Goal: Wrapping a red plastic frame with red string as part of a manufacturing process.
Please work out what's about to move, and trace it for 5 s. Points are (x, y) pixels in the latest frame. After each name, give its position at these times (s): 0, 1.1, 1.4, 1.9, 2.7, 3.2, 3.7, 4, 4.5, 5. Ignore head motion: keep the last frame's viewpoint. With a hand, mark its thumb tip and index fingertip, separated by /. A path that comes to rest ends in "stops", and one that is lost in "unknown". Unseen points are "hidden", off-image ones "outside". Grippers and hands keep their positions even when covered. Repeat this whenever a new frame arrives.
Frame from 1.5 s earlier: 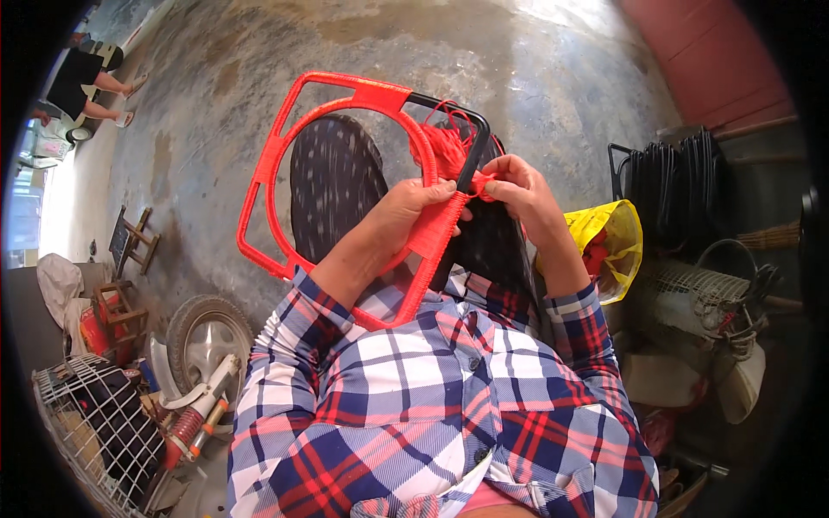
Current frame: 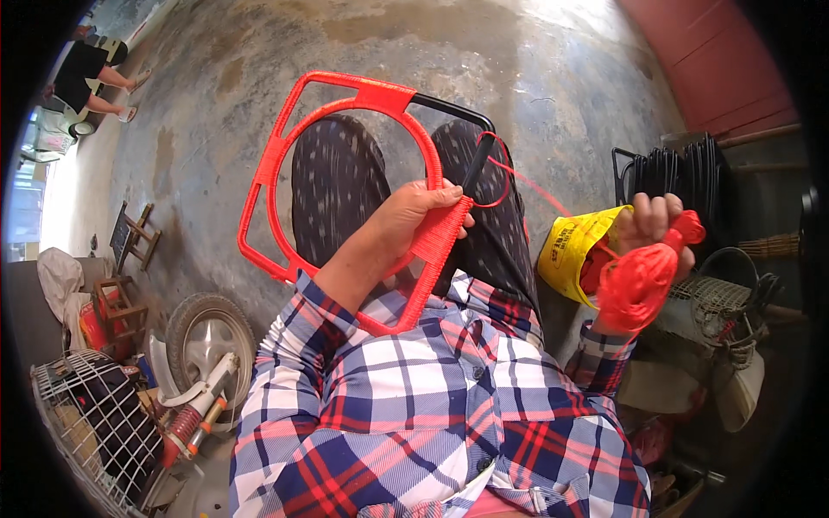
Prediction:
bundle of red string: (645, 275) (524, 241) (573, 312) (607, 245) (485, 171) (543, 272) (541, 239) (524, 240) (540, 243) (542, 221)
left hand: (457, 187)/(460, 198) (455, 184)/(460, 197) (458, 184)/(461, 197) (451, 187)/(452, 187) (466, 208)/(465, 211) (444, 182)/(447, 185) (446, 184)/(450, 187) (446, 178)/(455, 184) (448, 184)/(453, 184) (453, 193)/(457, 192)
right hand: (680, 247)/(667, 206) (513, 230)/(518, 209) (574, 325)/(571, 292) (623, 237)/(619, 204) (474, 171)/(476, 128) (573, 260)/(551, 235) (524, 228)/(522, 205) (498, 229)/(506, 225) (523, 223)/(526, 230) (532, 197)/(540, 189)

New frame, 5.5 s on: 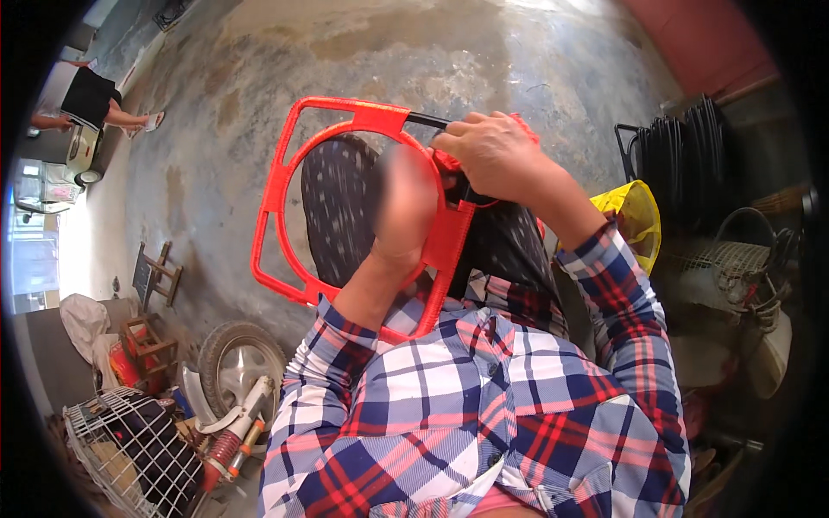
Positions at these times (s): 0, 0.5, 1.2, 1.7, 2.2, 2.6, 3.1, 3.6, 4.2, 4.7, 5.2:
bundle of red string: (482, 142) (466, 130) (555, 220) (518, 230) (551, 237) (541, 256) (678, 236) (509, 257) (475, 170) (506, 197) (540, 252)
left hand: (435, 190)/(418, 149) (429, 182)/(452, 164) (463, 196)/(470, 205) (462, 194)/(467, 203) (460, 190)/(470, 200) (460, 191)/(462, 195) (460, 191)/(460, 196) (450, 192)/(453, 200) (469, 201)/(473, 204) (469, 199)/(471, 205) (480, 207)/(480, 217)
right hand: (464, 164)/(451, 150) (500, 189)/(507, 165) (602, 214)/(586, 196) (501, 217)/(506, 208) (528, 231)/(531, 216) (528, 245)/(531, 230) (707, 211)/(700, 209) (499, 253)/(494, 191) (473, 177)/(488, 114) (529, 188)/(536, 177) (553, 249)/(551, 232)

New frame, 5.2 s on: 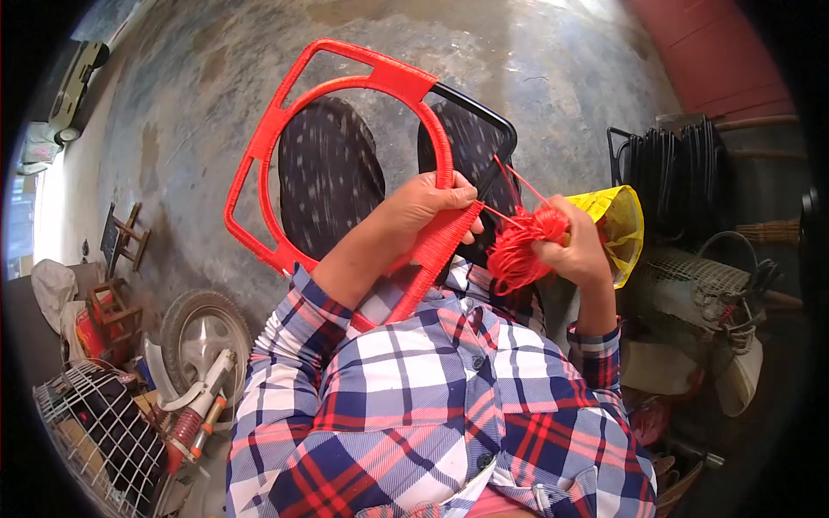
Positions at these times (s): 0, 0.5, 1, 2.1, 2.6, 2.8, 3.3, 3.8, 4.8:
red string-wrapped frame with inner ring: (367, 181) (346, 187) stops
bundle of red string: (527, 242) (603, 233) (515, 232) (522, 129) (470, 113) (468, 112) (451, 128) (551, 177) (540, 248)
left hand: (474, 188)/(471, 198) (443, 166)/(443, 171) (440, 161)/(445, 171) (423, 167)/(432, 150) (417, 162)/(424, 127) (416, 155)/(446, 144) (429, 153)/(458, 167) (453, 178)/(458, 185) (452, 166)/(459, 180)
right hand: (541, 241)/(541, 223) (622, 205)/(616, 192) (502, 224)/(506, 216) (526, 133)/(522, 110) (478, 117)/(485, 90) (505, 155)/(512, 129) (483, 176)/(482, 152) (609, 174)/(583, 152) (528, 242)/(532, 220)

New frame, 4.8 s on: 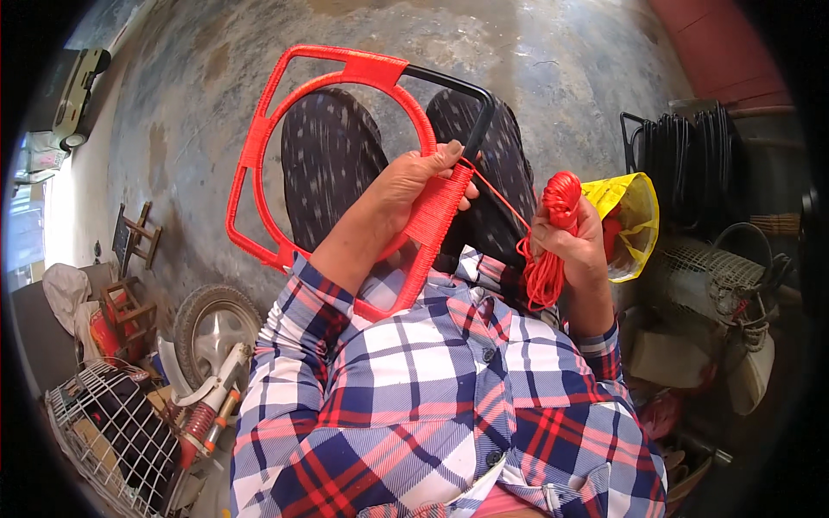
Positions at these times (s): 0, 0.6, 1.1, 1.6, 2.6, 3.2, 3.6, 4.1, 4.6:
red string-wrapped frame with inner ring: (356, 175) (353, 176) (353, 178) (359, 173) (355, 174) (355, 177) (359, 177) (359, 176) (330, 181)
bundle of red string: (552, 237) (662, 222) (517, 244) (484, 141) (642, 247) (530, 208) (524, 222) (545, 210) (531, 207)
left hand: (459, 152)/(467, 166) (454, 148)/(464, 161) (453, 153)/(460, 168) (470, 168)/(471, 179) (459, 157)/(460, 169) (449, 148)/(466, 163) (450, 144)/(463, 163) (453, 164)/(456, 158) (450, 165)/(457, 179)
right hand: (539, 231)/(543, 208) (681, 209)/(678, 206) (521, 241)/(515, 189) (491, 144)/(514, 66) (661, 228)/(656, 223) (507, 214)/(515, 204) (512, 229)/(517, 222) (526, 207)/(531, 211) (516, 202)/(526, 200)

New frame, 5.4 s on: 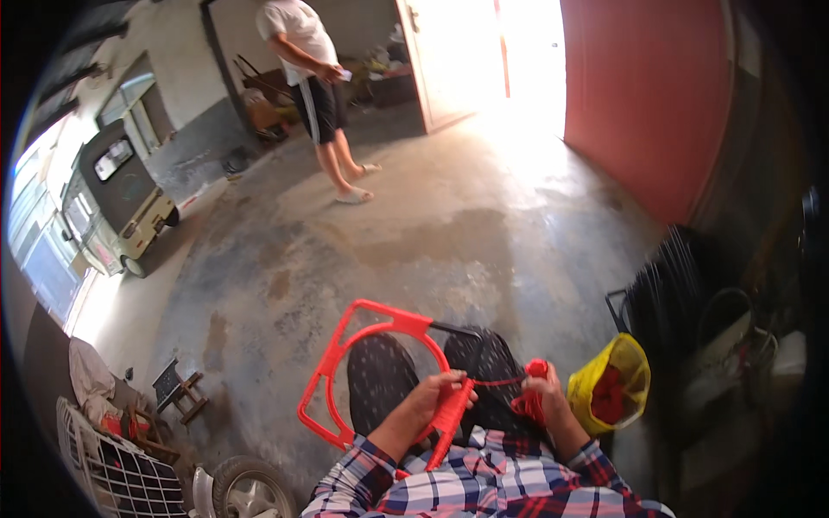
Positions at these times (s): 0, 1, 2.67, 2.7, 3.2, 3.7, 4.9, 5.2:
bundle of red string: (534, 387) (479, 353) (465, 345) (465, 345) (460, 348) (455, 349) (463, 349) (463, 350)
left hand: (458, 375)/(466, 379) (441, 376)/(448, 359) (438, 363)/(465, 361) stops
right hand: (531, 380)/(531, 369) (476, 359)/(473, 342) (680, 357)/(669, 330) (679, 362)/(670, 335) (671, 363)/(659, 337) (675, 307)/(636, 270) (501, 358)/(497, 361) (499, 358)/(497, 362)

